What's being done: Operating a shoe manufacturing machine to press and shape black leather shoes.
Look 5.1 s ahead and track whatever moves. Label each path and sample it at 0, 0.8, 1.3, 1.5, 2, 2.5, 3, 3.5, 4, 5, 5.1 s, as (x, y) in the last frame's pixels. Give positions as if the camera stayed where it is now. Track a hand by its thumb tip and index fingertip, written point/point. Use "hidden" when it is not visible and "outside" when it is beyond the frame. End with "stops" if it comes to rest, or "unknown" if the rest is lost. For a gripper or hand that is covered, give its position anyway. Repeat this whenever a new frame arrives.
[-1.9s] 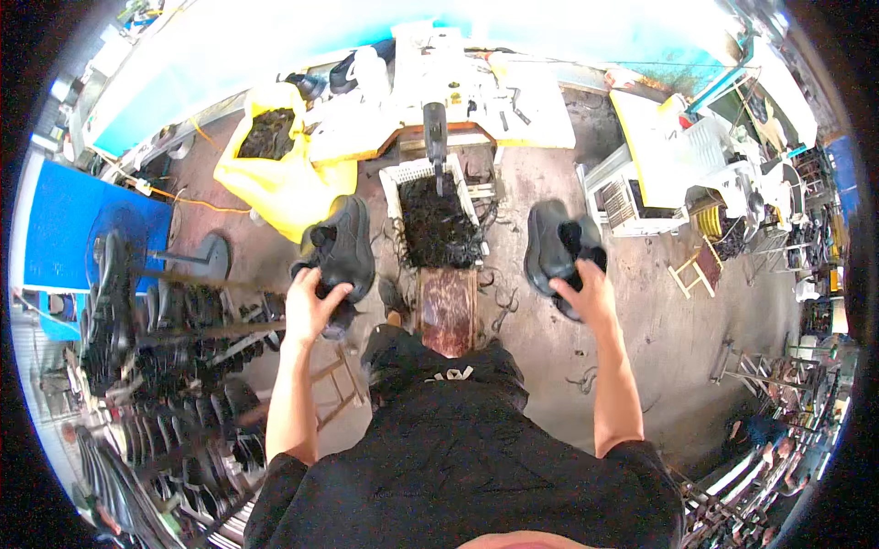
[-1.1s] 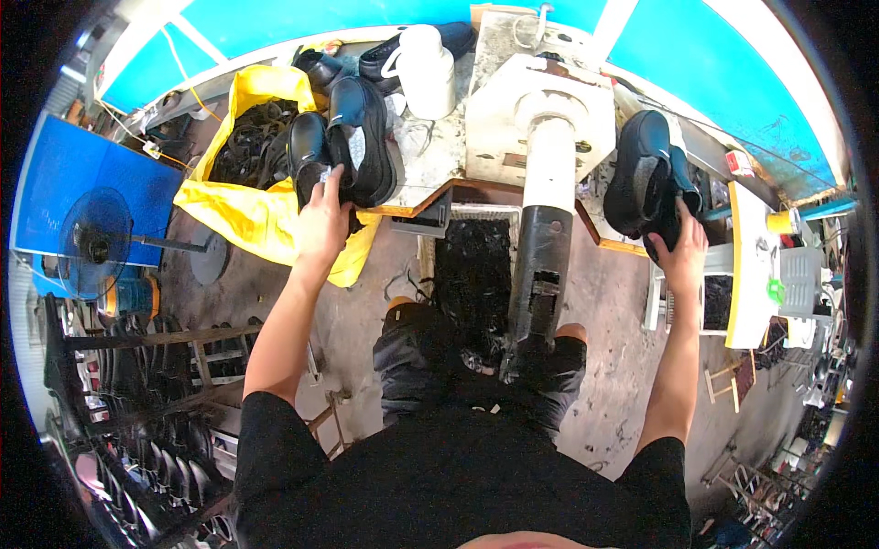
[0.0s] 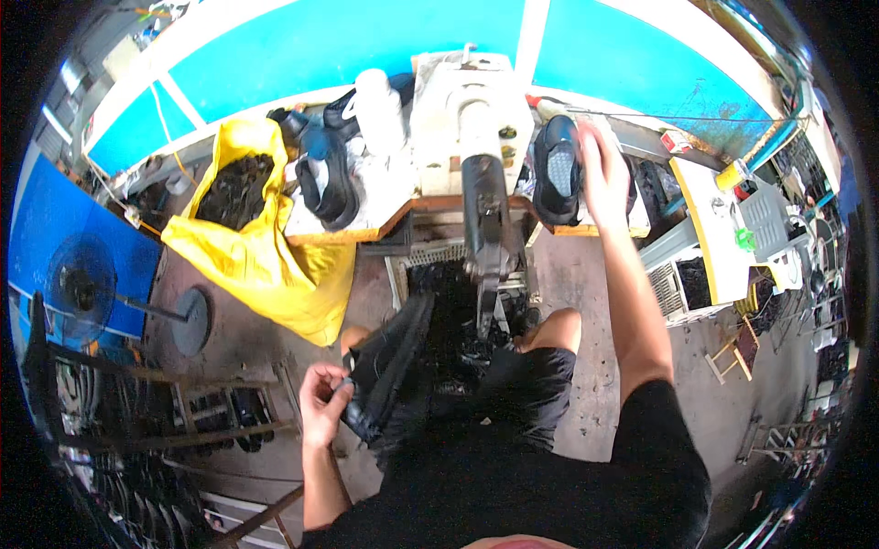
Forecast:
black leather shoe: (387, 365) (409, 345) (500, 353) (523, 353) (543, 335) (554, 332) (532, 324) (459, 322) (442, 327) (491, 346) (493, 348)
left hand: (350, 388)/(341, 375) (369, 347)/(362, 334) (411, 299)/(445, 298) (469, 361)/(462, 315) (500, 373)/(479, 297) (481, 358)/(465, 310) (438, 357)/(418, 306) (382, 357)/(359, 311) (365, 358)/(342, 317) (487, 364)/(473, 320) (485, 362)/(468, 316)
right hand: (588, 138)/(582, 126) (554, 75)/(542, 74) (576, 369)/(570, 349) (597, 377)/(593, 354) (604, 374)/(611, 330) (617, 364)/(645, 317) (602, 356)/(627, 287) (532, 352)/(547, 298) (493, 358)/(507, 301) (496, 388)/(516, 322) (496, 392)/(511, 329)

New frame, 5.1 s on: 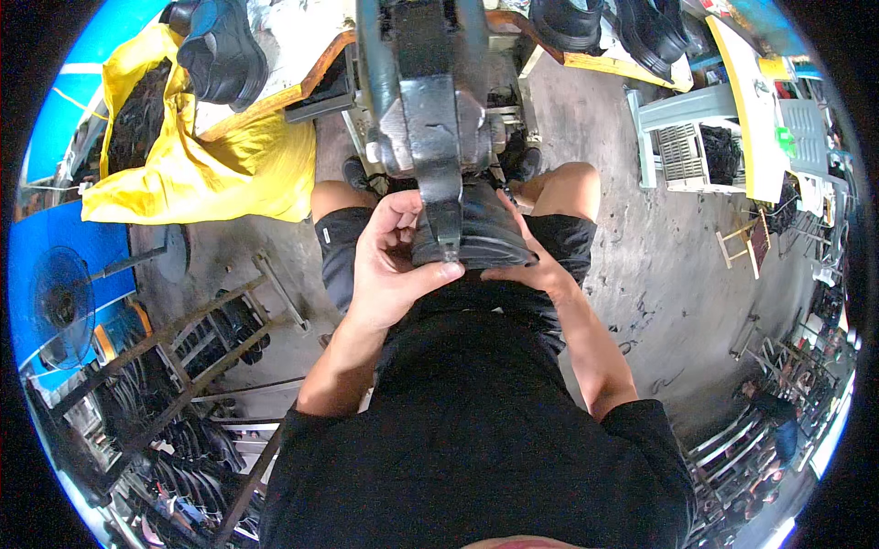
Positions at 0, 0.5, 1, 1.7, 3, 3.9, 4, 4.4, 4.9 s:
black leather shoe: (478, 231) (516, 209) (502, 191) (447, 219) (397, 227) (482, 213) (489, 214) (489, 207) (482, 201)
left hand: (462, 270)/(431, 197) (445, 268)/(411, 196) (397, 252)/(384, 193) (359, 247)/(354, 202) (435, 266)/(402, 158) (462, 261)/(451, 176) (464, 266)/(461, 169) (454, 268)/(448, 163) (450, 269)/(425, 163)
right hand: (488, 280)/(503, 192) (571, 258)/(590, 180) (628, 254)/(654, 148) (599, 286)/(620, 157) (479, 259)/(458, 170) (472, 267)/(521, 148) (458, 260)/(501, 155) (450, 256)/(470, 165) (463, 243)/(489, 147)

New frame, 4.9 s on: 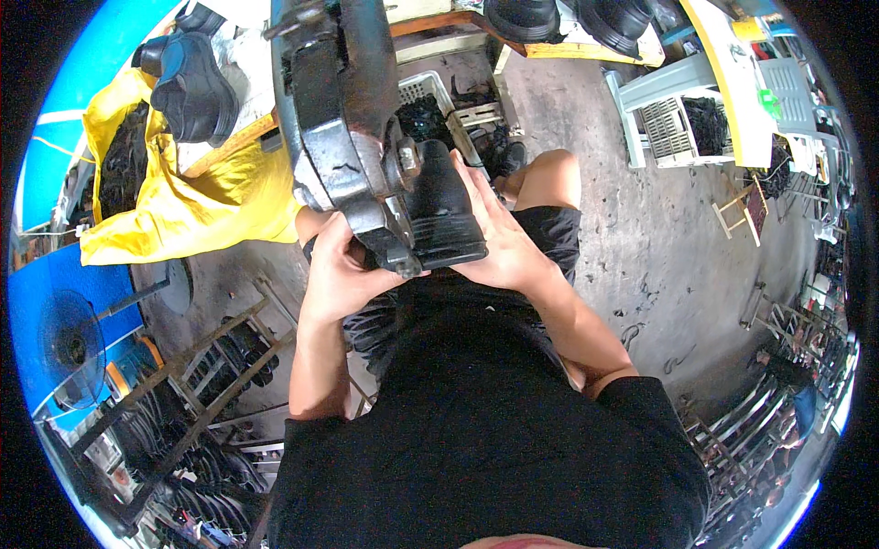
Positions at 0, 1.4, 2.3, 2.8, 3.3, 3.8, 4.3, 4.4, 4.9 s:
black leather shoe: (439, 213) (460, 212) (457, 206) (341, 277) (172, 139) stops
black leather shoe: (194, 89) (194, 89) (194, 89) (194, 89) (194, 89) (186, 115) (423, 250) (464, 232) (520, 217)
left hand: (428, 278)/(393, 178) (442, 260)/(383, 183) (440, 259)/(403, 183) (292, 323)/(334, 282) (182, 207)/(196, 185) (196, 153)/(179, 151) (300, 275)/(320, 242) (336, 268)/(357, 209) (487, 290)/(432, 171)
right hand: (443, 250)/(452, 154) (522, 219)/(460, 162) (465, 249)/(467, 154) (390, 316)/(338, 290) (409, 276)/(393, 223) (422, 265)/(408, 228) (535, 237)/(521, 204) (578, 243)/(564, 209) (602, 261)/(597, 229)

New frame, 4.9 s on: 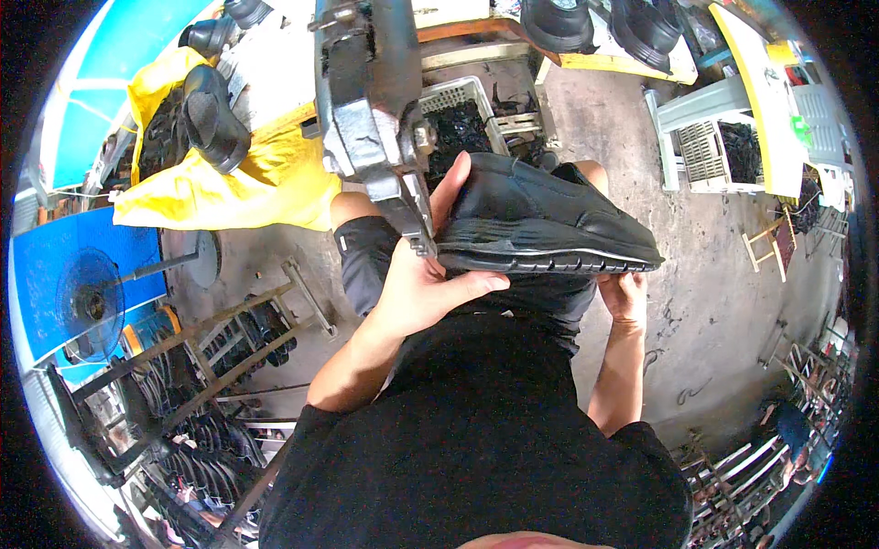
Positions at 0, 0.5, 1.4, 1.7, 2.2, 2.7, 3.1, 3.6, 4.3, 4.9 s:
black leather shoe: (543, 220) (546, 211) (420, 213) (409, 217) (411, 228) (443, 230) (470, 228) (498, 221) (540, 193) (513, 206)
left hand: (501, 283)/(457, 163) (462, 264)/(420, 167) (326, 275)/(306, 216) (318, 273)/(300, 229) (411, 274)/(364, 191) (446, 262)/(424, 200) (459, 264)/(438, 198) (451, 265)/(431, 197) (399, 258)/(373, 204) (372, 258)/(357, 216)
right hand: (623, 274)/(621, 242) (631, 271)/(644, 215) (524, 248)/(541, 176) (490, 251)/(504, 178) (458, 260)/(464, 189) (461, 266)/(473, 184) (502, 277)/(522, 187) (549, 268)/(564, 184) (662, 265)/(683, 136) (606, 270)/(632, 126)

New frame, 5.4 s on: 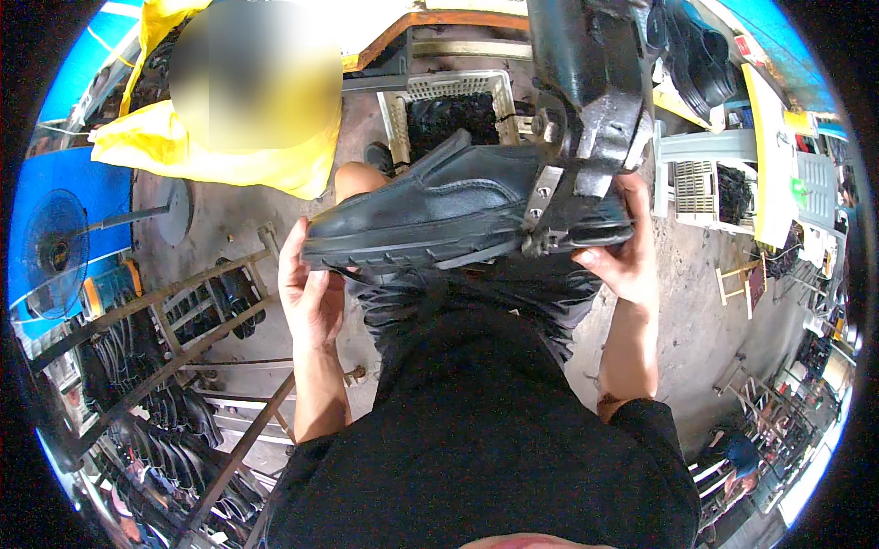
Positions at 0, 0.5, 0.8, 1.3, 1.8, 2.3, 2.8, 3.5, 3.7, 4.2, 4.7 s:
black leather shoe: (460, 209) (507, 213) (581, 221) (545, 211) (503, 209) (466, 207) (449, 208) (520, 220) (513, 218) (544, 213) (524, 206)
left hand: (319, 271)/(297, 219) (355, 247)/(334, 192) (440, 223)/(450, 164) (426, 228)/(386, 152) (374, 242)/(323, 170) (337, 246)/(284, 187) (331, 250)/(291, 197) (513, 265)/(496, 168) (507, 265)/(486, 177) (544, 266)/(535, 191) (519, 261)/(505, 199)
right hand: (574, 258)/(606, 159) (605, 287)/(646, 188) (595, 278)/(634, 219) (605, 293)/(650, 208) (569, 284)/(616, 193) (535, 270)/(580, 177) (515, 261)/(549, 165) (535, 259)/(547, 164) (534, 258)/(534, 165) (504, 258)/(542, 170) (474, 245)/(475, 188)

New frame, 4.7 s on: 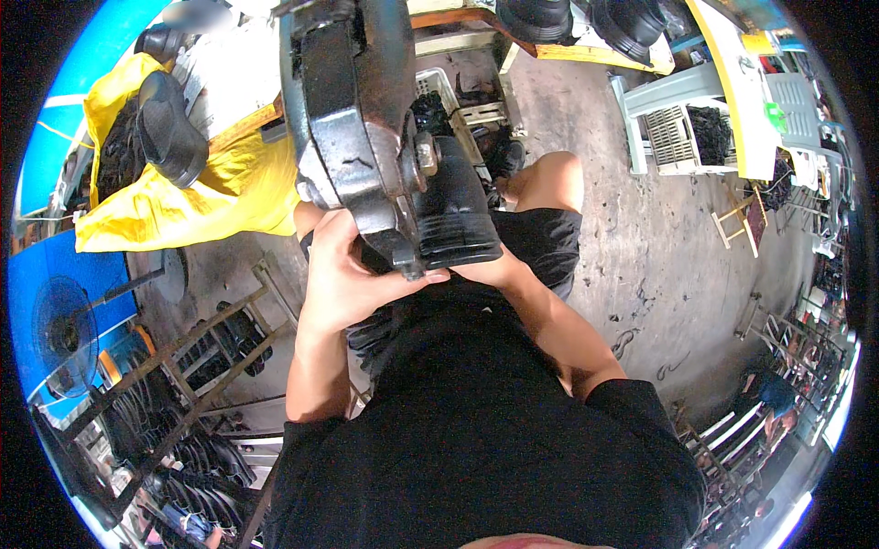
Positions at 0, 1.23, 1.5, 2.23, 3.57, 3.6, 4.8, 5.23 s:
black leather shoe: (450, 209) (441, 214) (462, 209) (420, 202) (477, 219) (479, 219) (275, 288) (299, 277)
left hand: (440, 271)/(409, 214) (423, 273)/(396, 217) (420, 270)/(395, 204) (426, 268)/(362, 175) (412, 248)/(382, 191) (406, 243)/(376, 191) (296, 301)/(319, 260) (307, 298)/(343, 275)
right hand: (419, 256)/(410, 199) (455, 241)/(471, 149) (518, 240)/(494, 145) (534, 221)/(493, 138) (474, 281)/(514, 162) (476, 280)/(519, 161) (434, 288)/(411, 239) (442, 276)/(435, 216)

